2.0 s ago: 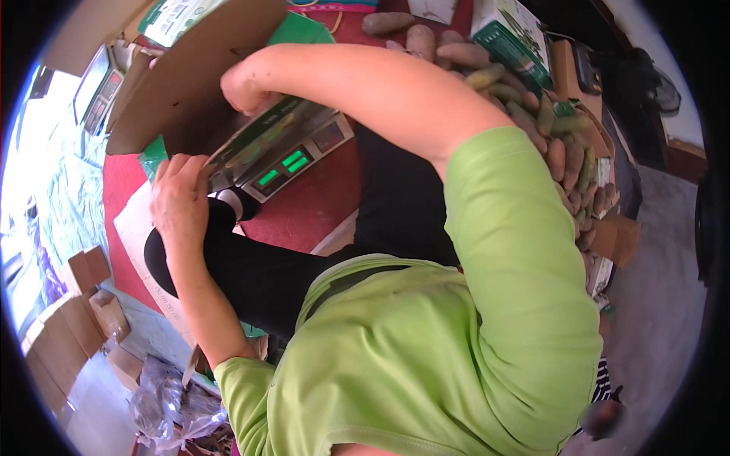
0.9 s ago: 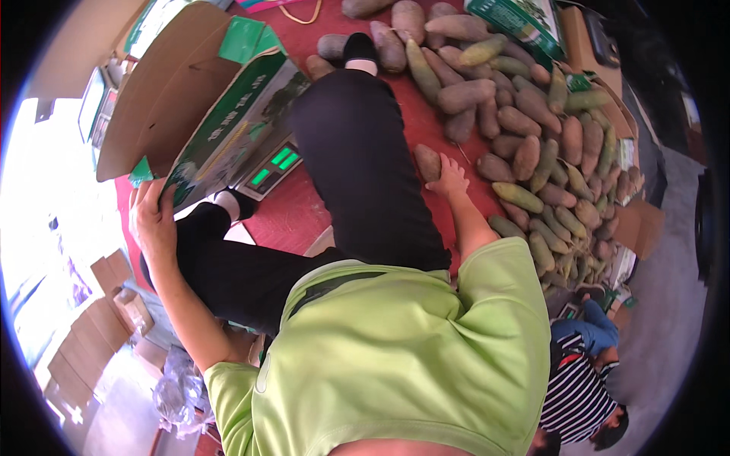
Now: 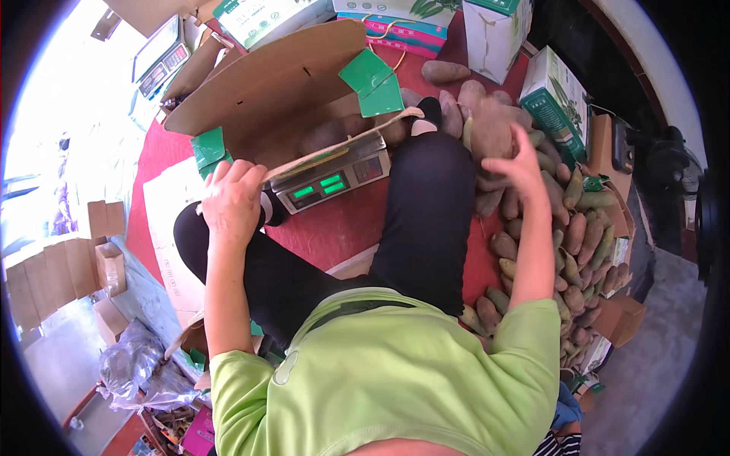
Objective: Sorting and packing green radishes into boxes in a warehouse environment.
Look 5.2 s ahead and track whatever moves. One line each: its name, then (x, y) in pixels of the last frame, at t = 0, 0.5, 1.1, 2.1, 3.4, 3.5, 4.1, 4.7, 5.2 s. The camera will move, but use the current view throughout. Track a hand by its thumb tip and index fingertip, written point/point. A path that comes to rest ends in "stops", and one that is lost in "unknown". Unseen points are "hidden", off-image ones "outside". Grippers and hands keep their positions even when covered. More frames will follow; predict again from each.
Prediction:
brown tapered radish: (490, 131) (285, 104) hidden hidden (337, 132) (337, 132) hidden hidden hidden
reddish brown radish: (538, 239) (538, 239) (538, 239) (537, 241) (479, 66) (457, 54) (274, 137) hidden hidden
olive green radish: (554, 248) (554, 248) (554, 248) (554, 248) (554, 248) (554, 248) (554, 248) (554, 248) (539, 230)
left hand: (259, 179)/(262, 173) (261, 184)/(265, 177) (258, 181)/(264, 170) (239, 161)/(241, 155) (258, 171)/(261, 166) (257, 172)/(260, 166) (254, 171)/(260, 161) (249, 164)/(249, 158) (238, 168)/(242, 159)
right hand: (485, 162)/(503, 121) (330, 120)/(300, 80) (312, 113)/(303, 96) (533, 239)/(549, 230) (499, 89)/(521, 42) (474, 70)/(492, 17) (265, 115)/(275, 92) (476, 101)/(478, 92) (533, 232)/(546, 229)

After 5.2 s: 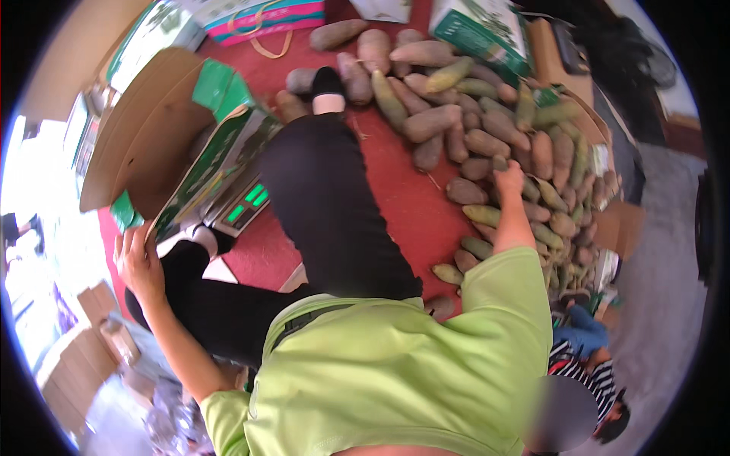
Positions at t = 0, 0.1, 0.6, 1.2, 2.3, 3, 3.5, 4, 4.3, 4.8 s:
olive green radish: (500, 166) (505, 167) (498, 170) (490, 141) hidden (189, 177) stops
right hand: (495, 169)/(510, 161) (498, 172)/(515, 161) (492, 179)/(505, 163) (497, 140)/(515, 128) (128, 170)/(115, 144) (443, 157)/(448, 149) (485, 156)/(489, 138) (491, 153)/(487, 131) (489, 151)/(484, 131) (474, 157)/(483, 131)

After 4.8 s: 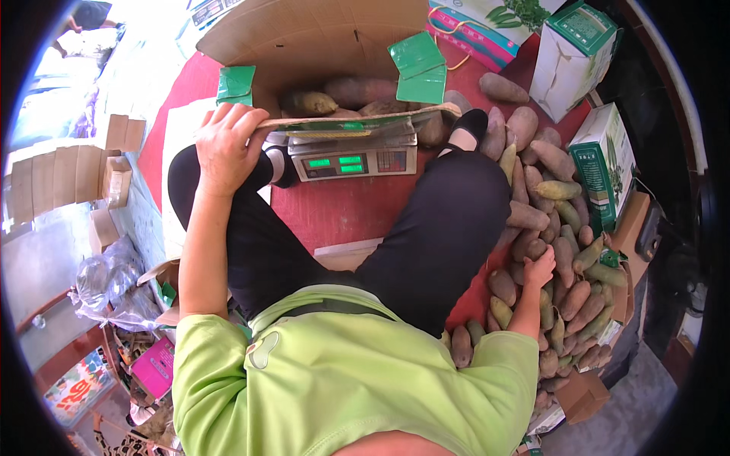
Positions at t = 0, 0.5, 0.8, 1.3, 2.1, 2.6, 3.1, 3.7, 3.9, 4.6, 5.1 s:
plump brown radish: (536, 250) (554, 166) (493, 34) (343, 73) (345, 81) stops
long pinkish brown radish: (527, 217) (527, 217) (527, 217) (527, 217) (527, 217) (519, 212) (525, 215) (531, 219) (542, 196) (332, 34) (344, 116)
left hand: (266, 126)/(263, 115) (274, 130)/(268, 122) (279, 132)/(268, 128) (280, 129)/(271, 126) (266, 128)/(263, 105) (279, 128)/(271, 106) (280, 129)/(270, 108) (280, 133)/(271, 107) (279, 133)/(266, 107) (273, 137)/(264, 116) (272, 137)/(260, 112)
right hand: (528, 261)/(548, 246) (551, 180)/(582, 164) (475, 62)/outside (321, 62)/(316, 19) (539, 241)/(547, 235) (525, 230)/(532, 200) (524, 218)/(525, 207) (515, 228)/(539, 214) (527, 209)/(551, 196) (340, 68)/(349, 8) (397, 40)/(407, 16)

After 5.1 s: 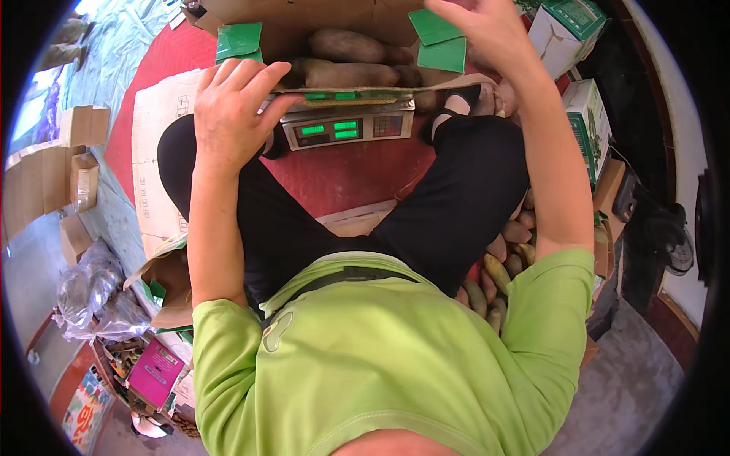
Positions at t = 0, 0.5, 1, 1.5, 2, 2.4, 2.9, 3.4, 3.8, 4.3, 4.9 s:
cardboard box with green flaps: (340, 51) (340, 51) (340, 51) (338, 42) (330, 42) (346, 44) (306, 38) (160, 91) (175, 195) (191, 204) (169, 212)
left hand: (296, 95)/(284, 67) (295, 94)/(279, 61) (296, 89)/(276, 61) (244, 71)/(239, 57) (204, 49)/(205, 51) (245, 57)/(248, 56) (212, 56)/(224, 55) (102, 143)/(113, 134) (127, 225)/(132, 221) (145, 227)/(143, 228) (160, 112)/(157, 86)
right hand: (433, 9)/outside (496, 47)/(493, 36) (489, 47)/(486, 36) (457, 36)/(453, 36) (455, 32)/(446, 35) (461, 38)/(451, 38) (449, 7)/(438, 10) (223, 9)/(232, 1) (194, 174)/(206, 143) (183, 150)/(187, 145) (493, 30)/(499, 19)

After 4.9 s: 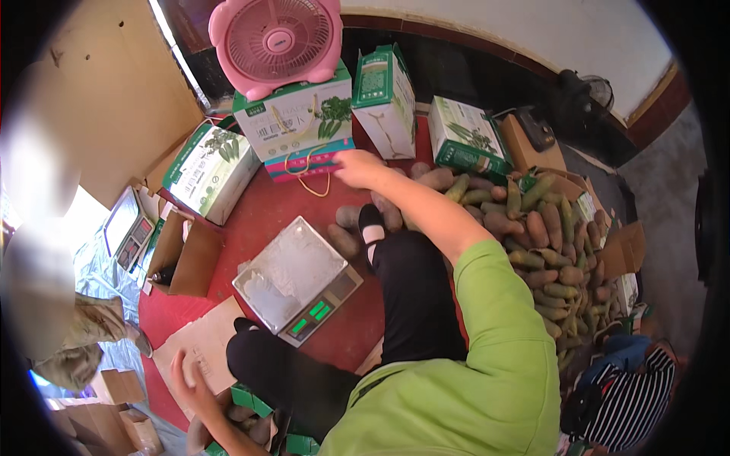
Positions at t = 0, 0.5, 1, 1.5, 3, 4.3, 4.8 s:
green and white box with rope handles: (384, 103) (383, 99) (433, 111) (421, 139) (289, 232) (278, 248) (271, 263)
left hand: (195, 368)/(183, 352) (257, 318)/(248, 301) (260, 315)/(251, 298) (257, 316)/(249, 300) (285, 319)/(241, 279) (255, 303)/(255, 298) (257, 329)/(259, 317)
right hand: (339, 175)/(336, 162) (382, 118)/(379, 96) (435, 189)/(444, 154) (461, 147)/(462, 141) (260, 276)/(262, 267) (413, 207)/(412, 204) (458, 259)/(466, 255)

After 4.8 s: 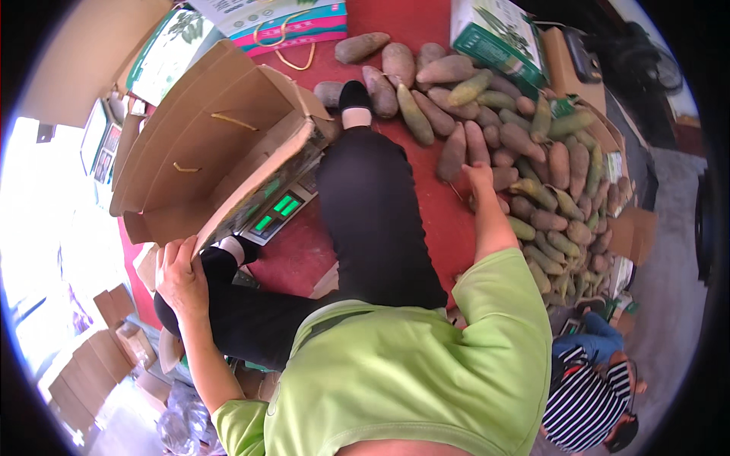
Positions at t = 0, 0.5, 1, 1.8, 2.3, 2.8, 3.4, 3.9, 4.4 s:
purplish radish with thin root: (452, 154) (455, 149) (458, 150) (210, 108) (248, 116) (277, 124) stops
short brown radish with green end: (486, 202) (486, 202) (486, 202) (486, 202) (486, 202) (486, 203) (485, 204) (477, 206) (468, 175)
right hand: (460, 165)/(471, 162) (445, 162)/(469, 155) (439, 164)/(453, 164) (269, 119)/(229, 69) (260, 169)/(251, 160) (363, 71)/(358, 52) (481, 208)/(497, 196) (484, 213)/(482, 193) (462, 188)/(476, 167)

